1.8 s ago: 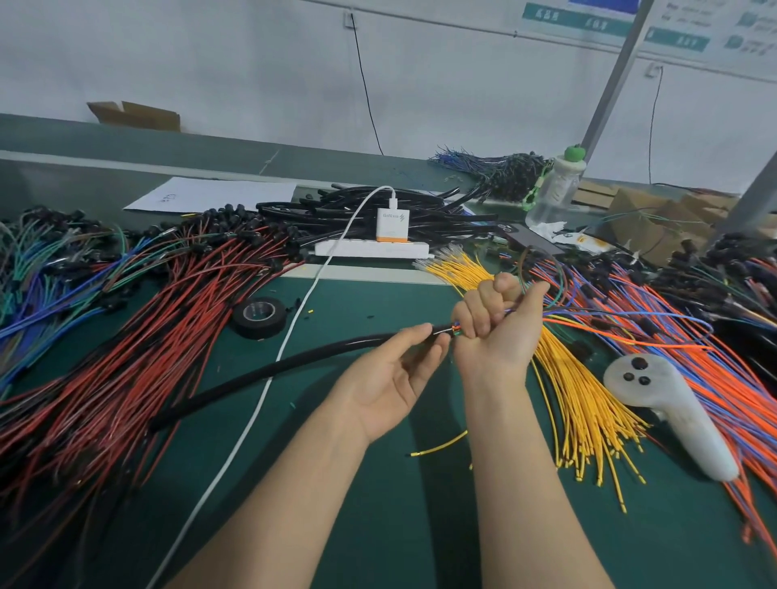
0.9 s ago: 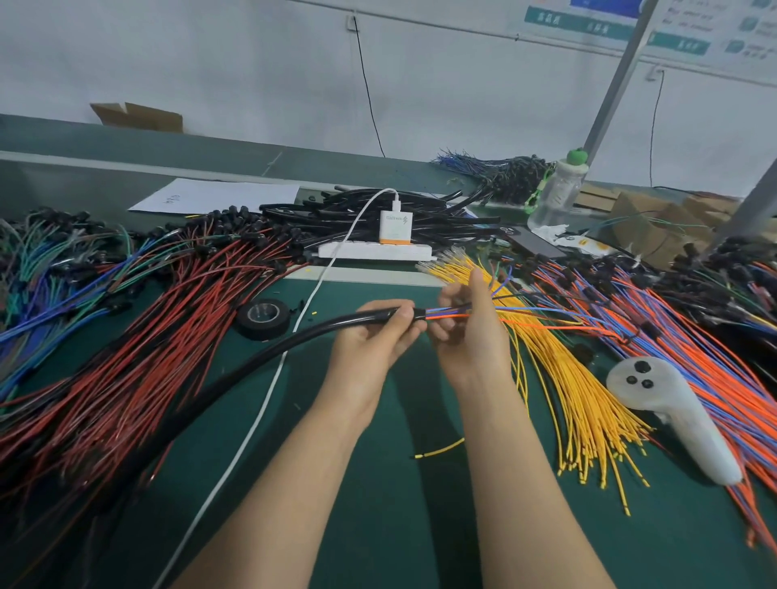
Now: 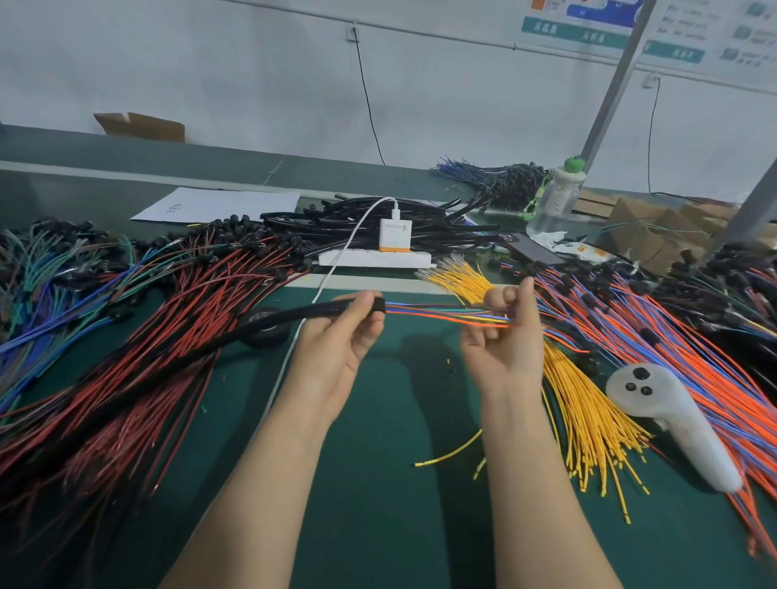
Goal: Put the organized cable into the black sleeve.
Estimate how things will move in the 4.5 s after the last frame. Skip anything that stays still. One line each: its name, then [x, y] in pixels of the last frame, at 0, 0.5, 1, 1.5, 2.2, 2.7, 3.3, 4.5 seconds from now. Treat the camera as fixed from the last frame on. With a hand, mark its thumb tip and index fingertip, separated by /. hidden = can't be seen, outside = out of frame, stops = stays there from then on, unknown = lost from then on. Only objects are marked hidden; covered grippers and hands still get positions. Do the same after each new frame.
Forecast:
black sleeve: [194, 355] [208, 362] [221, 359] [216, 358] [219, 362] [240, 369] [270, 362] outside
multicolored cable bundle: [455, 316] [455, 318] [463, 316] [454, 313] [450, 314] [436, 312] [447, 314] outside
left hand: [368, 294]/[376, 294] [383, 307]/[390, 306] [390, 304]/[401, 300] [354, 292]/[369, 284] [361, 300]/[373, 305] [379, 300]/[393, 302] [414, 321]/[420, 345] outside
right hand: [523, 276]/[509, 295] [487, 284]/[473, 291] [426, 280]/[397, 303] [415, 281]/[416, 294] [492, 288]/[468, 299] [451, 280]/[425, 284] [460, 281]/[424, 288] outside

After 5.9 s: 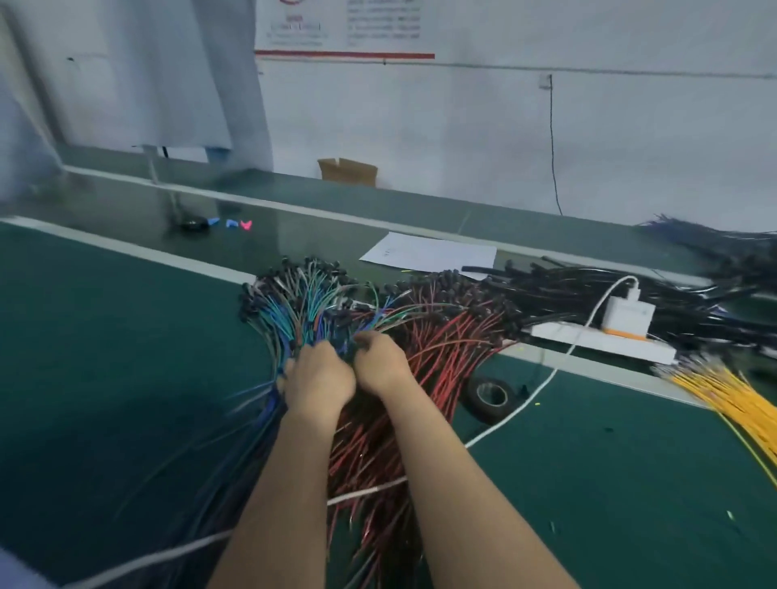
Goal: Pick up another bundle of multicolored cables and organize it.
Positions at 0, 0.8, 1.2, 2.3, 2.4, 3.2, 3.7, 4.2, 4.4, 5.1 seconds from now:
multicolored cable bundle: hidden [380, 316] [503, 322] [627, 494] [629, 499] [658, 547] [638, 531] [645, 533] stops
left hand: [330, 362]/[330, 356] [372, 333]/[367, 349] [469, 267]/[482, 301] [638, 440]/[662, 455] [636, 441]/[664, 456] [724, 503]/[751, 534] [671, 460]/[692, 478] [684, 469]/[690, 461] [686, 471]/[687, 475] [667, 456]/[685, 473]
right hand: [359, 352]/[353, 336] [387, 318]/[378, 322] [520, 199]/[505, 211] [672, 444]/[706, 427] [682, 441]/[721, 418] [772, 437]/[730, 428] [710, 444]/[703, 464] [724, 445]/[709, 461] [724, 445]/[709, 460] [678, 450]/[683, 472]

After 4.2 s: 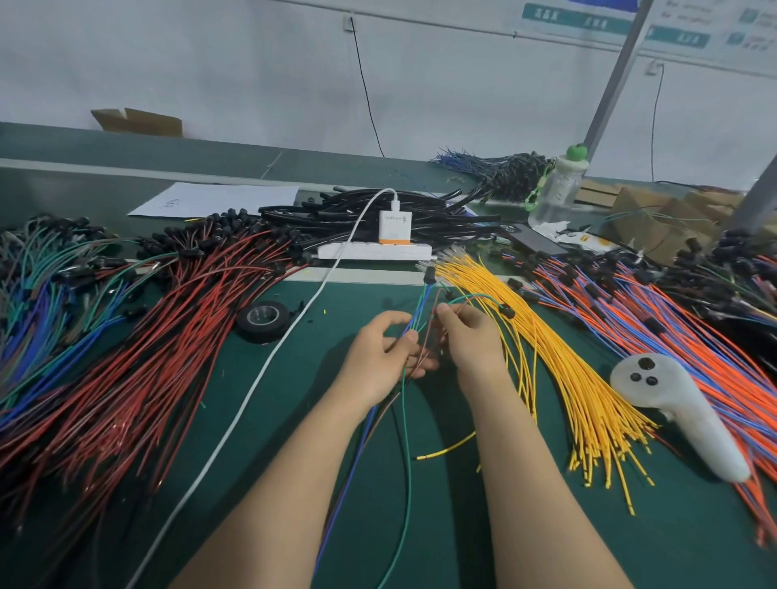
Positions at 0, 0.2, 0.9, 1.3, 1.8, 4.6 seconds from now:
multicolored cable bundle: [395, 389] [397, 389] [393, 388] [393, 387] [396, 388] [322, 391]
left hand: [413, 329]/[417, 322] [413, 330]/[414, 333] [402, 323]/[414, 332] [395, 323]/[403, 332] [400, 326]/[408, 338] [322, 327]/[314, 334]
right hand: [442, 305]/[431, 319] [442, 305]/[432, 318] [409, 316]/[410, 331] [416, 320]/[412, 329] [411, 319]/[411, 313] [290, 181]/[281, 165]

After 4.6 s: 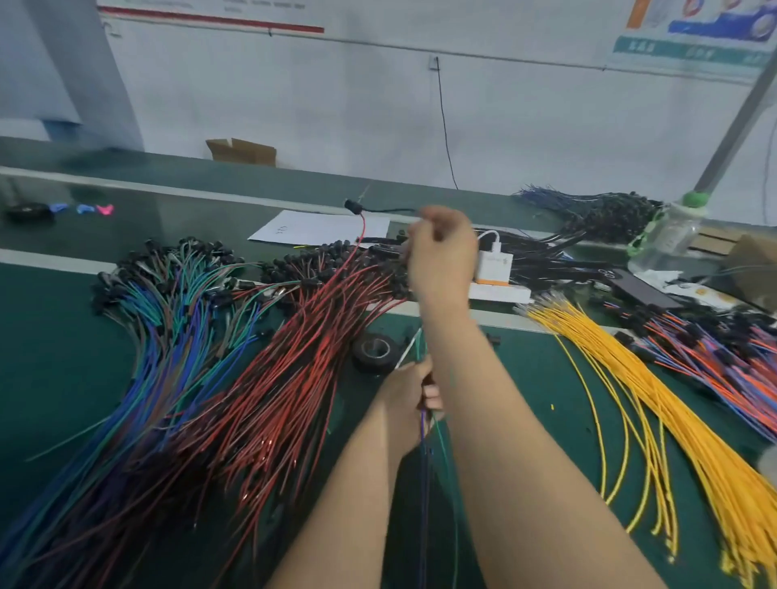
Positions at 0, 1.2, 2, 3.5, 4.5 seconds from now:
multicolored cable bundle: [431, 431] [485, 423] [490, 434] [662, 359] [604, 297]
left hand: [430, 366]/[430, 375] [466, 342]/[480, 349] [497, 366]/[502, 364] [666, 276]/[690, 285] [581, 217]/[597, 214]
right hand: [426, 230]/[418, 215] [580, 373]/[593, 373] [538, 392]/[550, 380] [699, 383]/[717, 373] [612, 302]/[597, 338]

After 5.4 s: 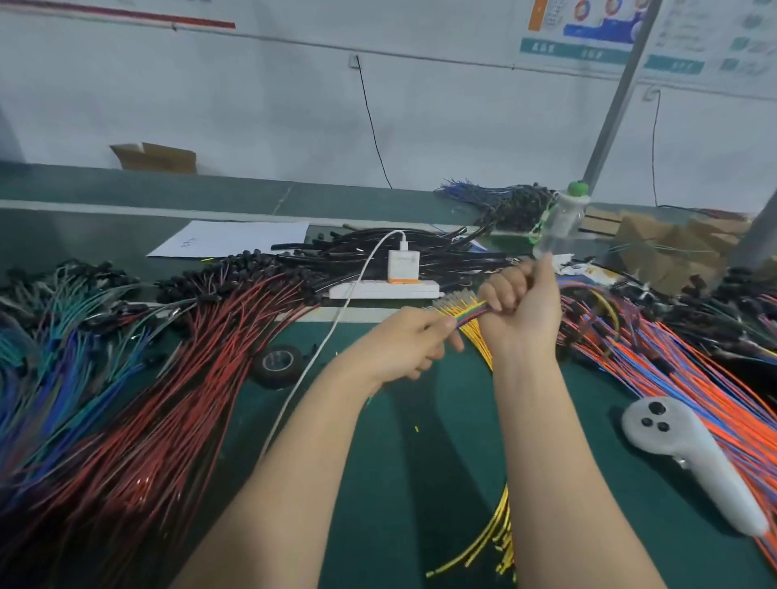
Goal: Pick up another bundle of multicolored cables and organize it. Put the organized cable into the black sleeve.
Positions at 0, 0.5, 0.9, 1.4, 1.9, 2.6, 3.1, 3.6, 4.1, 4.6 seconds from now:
multicolored cable bundle: [510, 301] [514, 293] [501, 298] [508, 309] [527, 348] [467, 363] [521, 369] [522, 361] [539, 363] [563, 380]
black sleeve: hidden hidden [349, 281] [331, 201] [376, 310] [278, 384] [290, 322] [382, 282] [371, 311] [417, 307]
left hand: [453, 315]/[460, 348] [330, 306]/[340, 302] [327, 306]/[333, 302] [268, 235]/[269, 241] [273, 316]/[269, 330] [391, 348]/[404, 363] [402, 364]/[409, 368] [422, 355]/[429, 383] [432, 363]/[440, 387] [449, 365]/[450, 378]
right hand: [537, 252]/[524, 273] [509, 262]/[489, 276] [492, 272]/[471, 285] [501, 283]/[476, 294] [505, 312]/[474, 313] [413, 349]/[426, 367] [529, 325]/[522, 352] [491, 329]/[476, 351] [520, 329]/[492, 350] [552, 339]/[527, 354]

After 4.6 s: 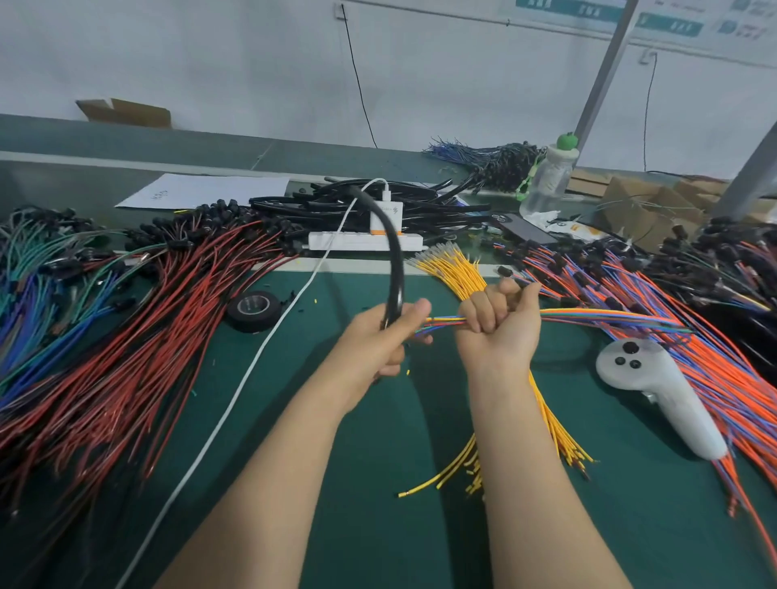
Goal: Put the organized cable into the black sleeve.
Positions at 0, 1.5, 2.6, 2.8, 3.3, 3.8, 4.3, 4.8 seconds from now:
multicolored cable bundle: [540, 315] [553, 318] [561, 311] [569, 315] [584, 335] [589, 334] [590, 324] [593, 329]
black sleeve: [395, 243] [398, 239] [327, 276] [328, 283] [288, 288] [294, 347] [292, 358] [303, 361]
left hand: [427, 301]/[429, 317] [434, 309]/[440, 316] [412, 285]/[417, 294] [421, 297]/[426, 291] [439, 302]/[443, 303] [438, 298]/[447, 305] [437, 303]/[442, 309] [442, 308]/[447, 314]
right hand: [532, 279]/[506, 291] [496, 278]/[487, 291] [510, 270]/[498, 288] [517, 274]/[505, 289] [527, 285]/[523, 296] [539, 287]/[528, 294] [551, 278]/[522, 286] [557, 280]/[529, 288]

